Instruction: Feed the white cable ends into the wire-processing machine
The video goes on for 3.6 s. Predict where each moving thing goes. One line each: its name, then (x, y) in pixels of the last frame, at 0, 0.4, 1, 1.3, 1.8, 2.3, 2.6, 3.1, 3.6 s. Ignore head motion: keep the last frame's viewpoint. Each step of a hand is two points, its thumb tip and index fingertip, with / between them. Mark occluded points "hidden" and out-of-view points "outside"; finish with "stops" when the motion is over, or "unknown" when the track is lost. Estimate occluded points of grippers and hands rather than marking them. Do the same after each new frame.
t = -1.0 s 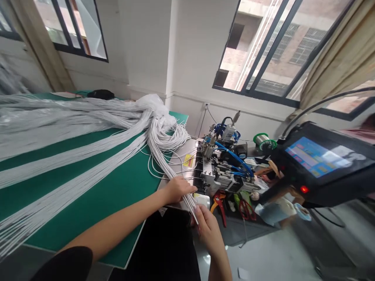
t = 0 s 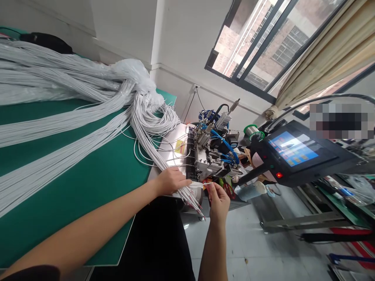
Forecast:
single white cable: (197, 183) (197, 181) (194, 175) (194, 176) hidden hidden hidden hidden hidden
left hand: (186, 185)/(190, 182) (185, 182)/(188, 180) (178, 179)/(187, 175) (177, 180)/(186, 175) (179, 177)/(188, 172) (183, 175)/(188, 174) (182, 171)/(188, 170) (183, 173)/(184, 176) (180, 175)/(190, 174)
right hand: (211, 184)/(209, 183) (211, 180)/(206, 180) (201, 177)/(201, 181) (201, 175)/(202, 181) (210, 186)/(207, 193) (194, 186)/(191, 183) (200, 176)/(198, 177) (201, 176)/(198, 177) (201, 176)/(200, 181)

